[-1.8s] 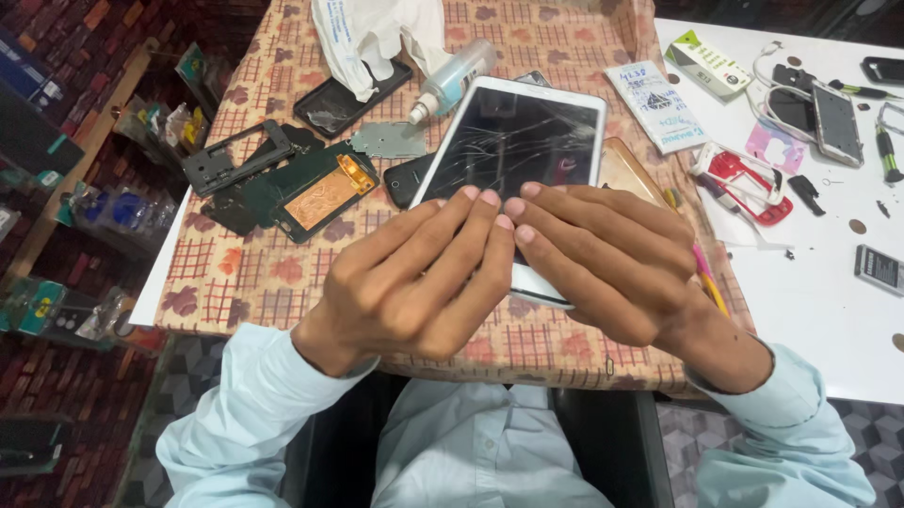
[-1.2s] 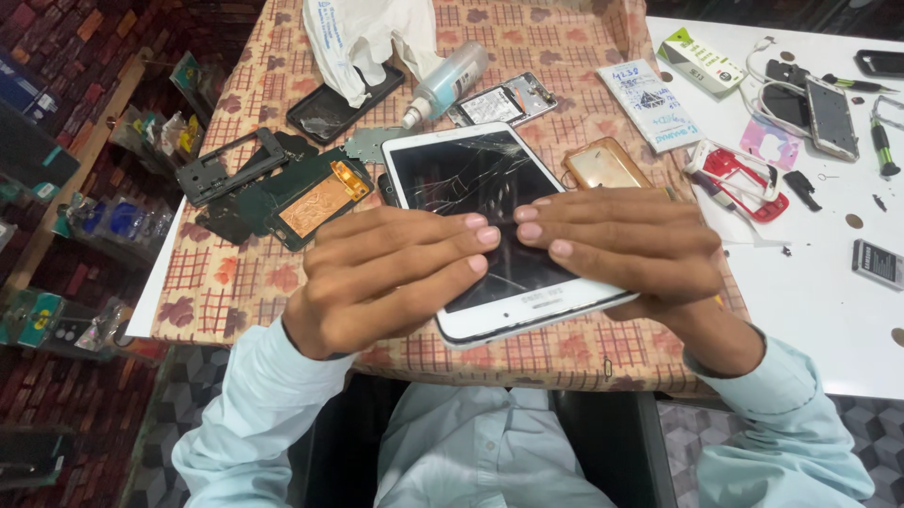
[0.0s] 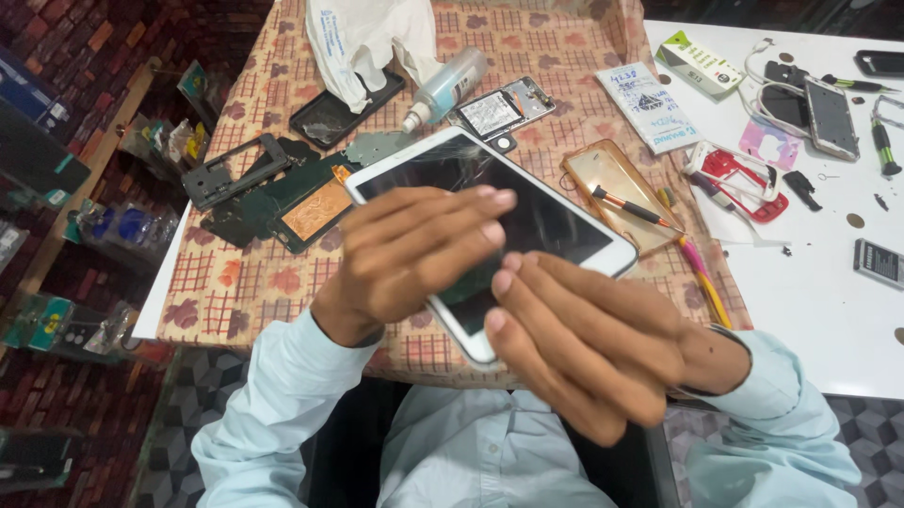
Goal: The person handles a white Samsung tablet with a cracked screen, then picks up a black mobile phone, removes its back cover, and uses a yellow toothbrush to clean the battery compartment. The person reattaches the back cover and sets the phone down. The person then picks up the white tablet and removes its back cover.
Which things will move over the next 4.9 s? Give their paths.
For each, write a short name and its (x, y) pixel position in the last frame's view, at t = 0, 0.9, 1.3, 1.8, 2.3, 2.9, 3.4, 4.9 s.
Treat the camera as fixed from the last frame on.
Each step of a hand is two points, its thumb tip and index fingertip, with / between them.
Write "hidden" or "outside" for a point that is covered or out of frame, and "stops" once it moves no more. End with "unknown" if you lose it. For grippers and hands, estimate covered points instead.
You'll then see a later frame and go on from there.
white Samsung tablet with cracked screen: (487, 237) (501, 215) (515, 211) (518, 207) (521, 220) (457, 291) (440, 294) (451, 283)
left hand: (489, 246)/(499, 220) (433, 205)/(443, 183) (428, 221)/(432, 206) (434, 227)/(441, 209) (431, 233)/(439, 213) (395, 299)/(411, 277) (398, 311)/(407, 290) (429, 267)/(452, 264)
right hand: (519, 298)/(507, 295) (584, 220)/(554, 218) (610, 218)/(598, 205) (560, 214)/(547, 200) (559, 214)/(546, 212) (476, 296)/(471, 276) (463, 303)/(462, 284) (495, 268)/(481, 254)

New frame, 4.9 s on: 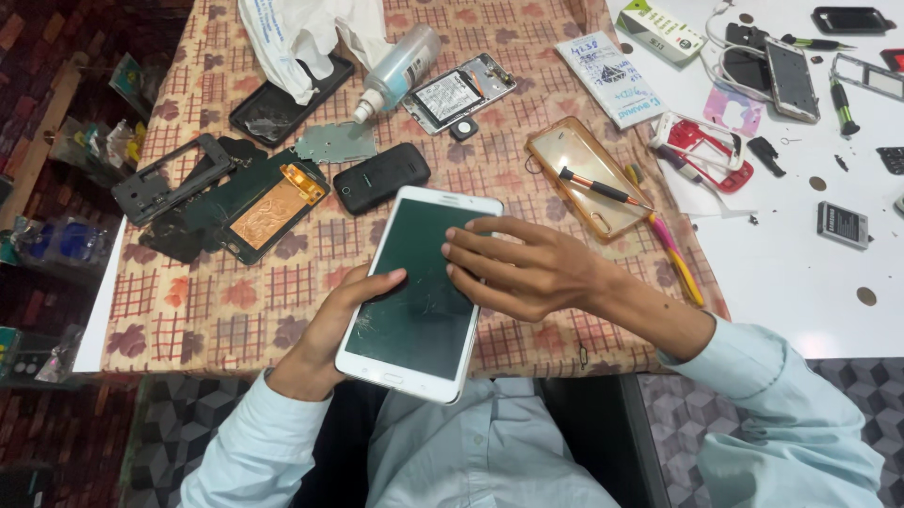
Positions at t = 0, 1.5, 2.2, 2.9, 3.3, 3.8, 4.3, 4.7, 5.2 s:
white Samsung tablet with cracked screen: (421, 292) (463, 287) (459, 292) (463, 288) (469, 289) stops
left hand: (397, 277)/(423, 269) (403, 285)/(400, 250) (409, 289)/(385, 234) (425, 348)/(408, 249) (424, 349)/(409, 252) (430, 346)/(408, 257) (420, 348)/(396, 253) (419, 346)/(399, 253) (415, 352)/(399, 251)
right hand: (467, 274)/(450, 262) (483, 258)/(468, 232) (520, 343)/(471, 246) (511, 351)/(477, 263) (520, 341)/(495, 262) (520, 341)/(494, 263) (523, 343)/(495, 263) (548, 339)/(531, 249) (549, 340)/(529, 260)

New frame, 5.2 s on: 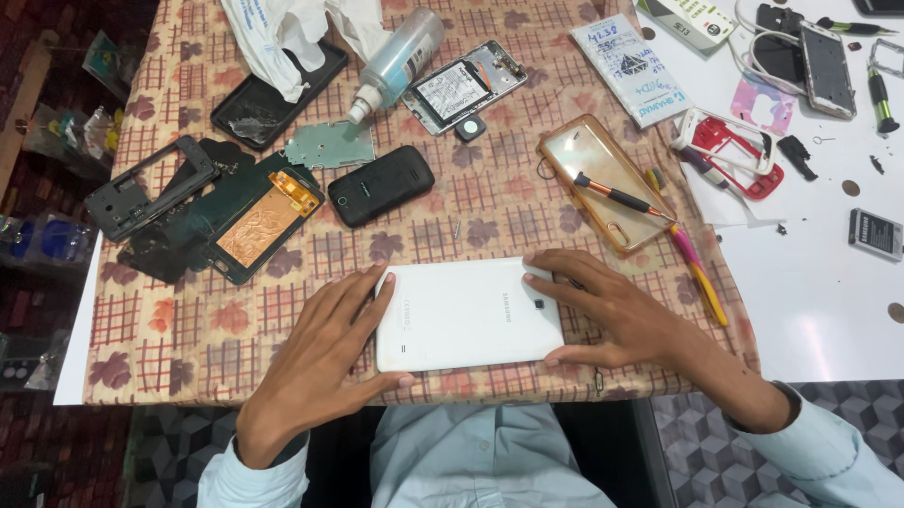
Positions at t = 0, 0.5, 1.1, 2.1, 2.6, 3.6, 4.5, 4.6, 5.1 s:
left hand: (407, 383)/(388, 275) (409, 377)/(384, 273) (404, 372)/(396, 285) (409, 374)/(393, 281) (408, 372)/(393, 280) (443, 372)/(456, 288) (452, 385)/(461, 268) (446, 381)/(460, 266) (439, 379)/(449, 270)
right hand: (549, 366)/(528, 280) (547, 362)/(525, 279) (546, 366)/(521, 279) (538, 361)/(514, 284) (536, 364)/(511, 281) (535, 358)/(517, 280) (532, 360)/(508, 281) stops

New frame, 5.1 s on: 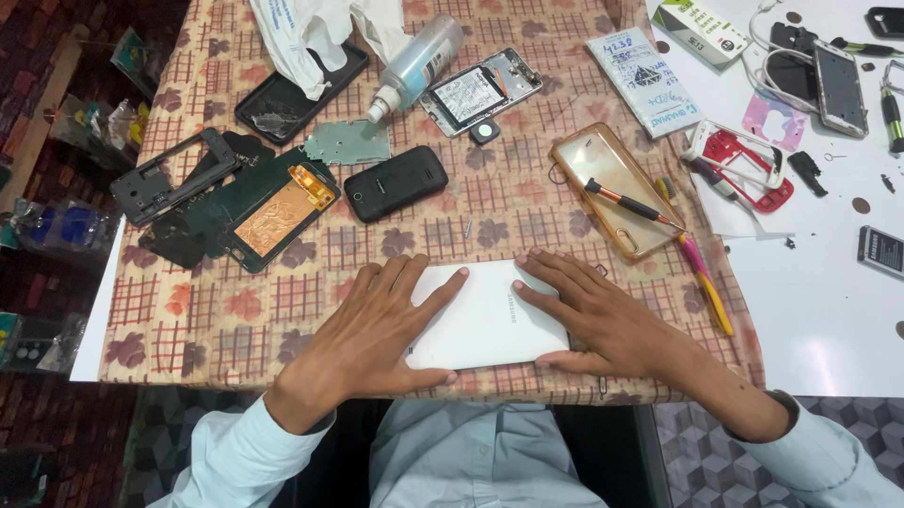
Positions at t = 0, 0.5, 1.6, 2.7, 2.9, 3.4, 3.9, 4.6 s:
left hand: (445, 376)/(460, 269) (452, 386)/(456, 270) (404, 374)/(386, 279) (403, 377)/(406, 292) stops

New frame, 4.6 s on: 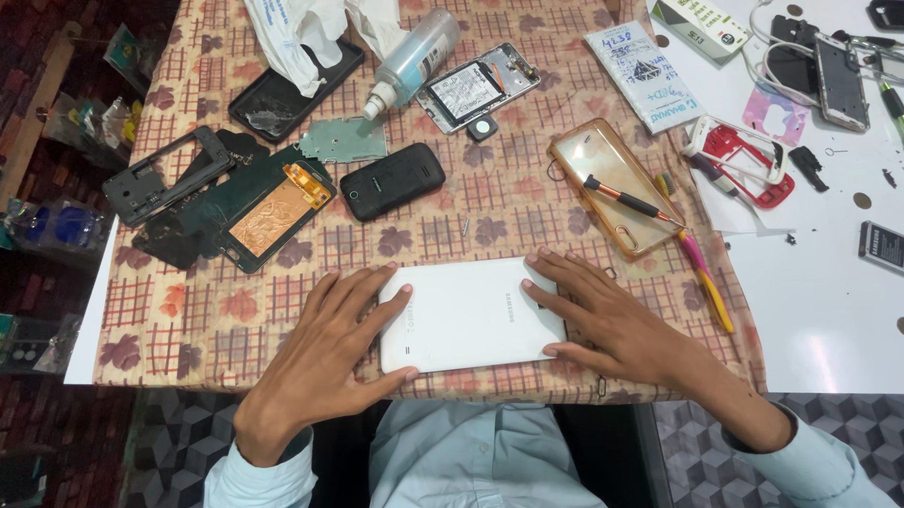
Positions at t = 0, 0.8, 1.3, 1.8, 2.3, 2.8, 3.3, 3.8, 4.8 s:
left hand: (407, 374)/(406, 291) (431, 379)/(457, 270) (434, 385)/(451, 262) (436, 390)/(442, 273) (403, 386)/(395, 291) (408, 379)/(397, 292) (407, 378)/(394, 293) (403, 375)/(385, 297) (404, 374)/(381, 307)

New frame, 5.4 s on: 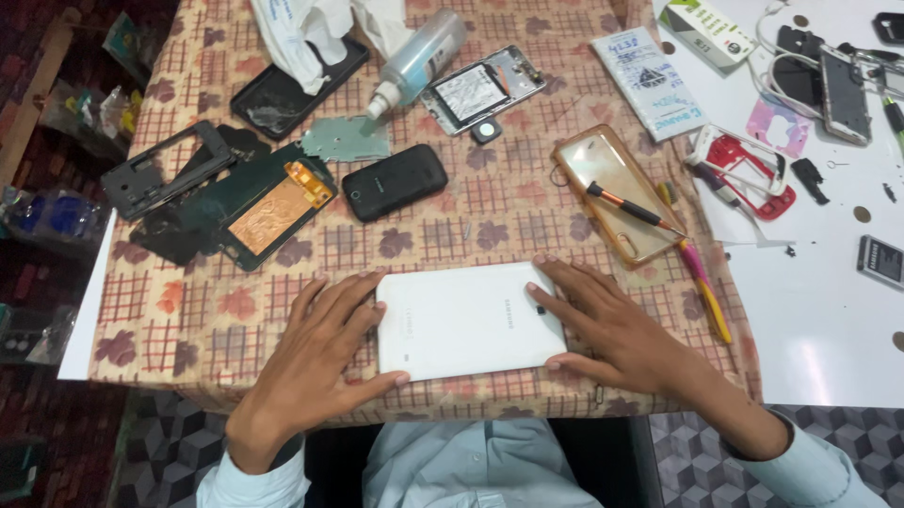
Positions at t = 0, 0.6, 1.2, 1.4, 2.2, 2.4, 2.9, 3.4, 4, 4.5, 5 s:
left hand: (402, 380)/(380, 312) (408, 378)/(384, 310) (406, 381)/(382, 317) (406, 383)/(383, 319) (407, 384)/(407, 308) (406, 382)/(405, 307) (416, 381)/(407, 310) (416, 379)/(407, 309) (422, 377)/(417, 308) (430, 361)/(421, 289) (434, 367)/(426, 273)
right hand: (552, 362)/(532, 285) (556, 363)/(536, 287) (555, 368)/(536, 291) (554, 370)/(534, 293) (551, 369)/(534, 291) (550, 366)/(533, 291) (552, 368)/(534, 292) (500, 364)/(473, 304) (500, 366)/(473, 307) (498, 368)/(470, 305) (500, 372)/(455, 282)

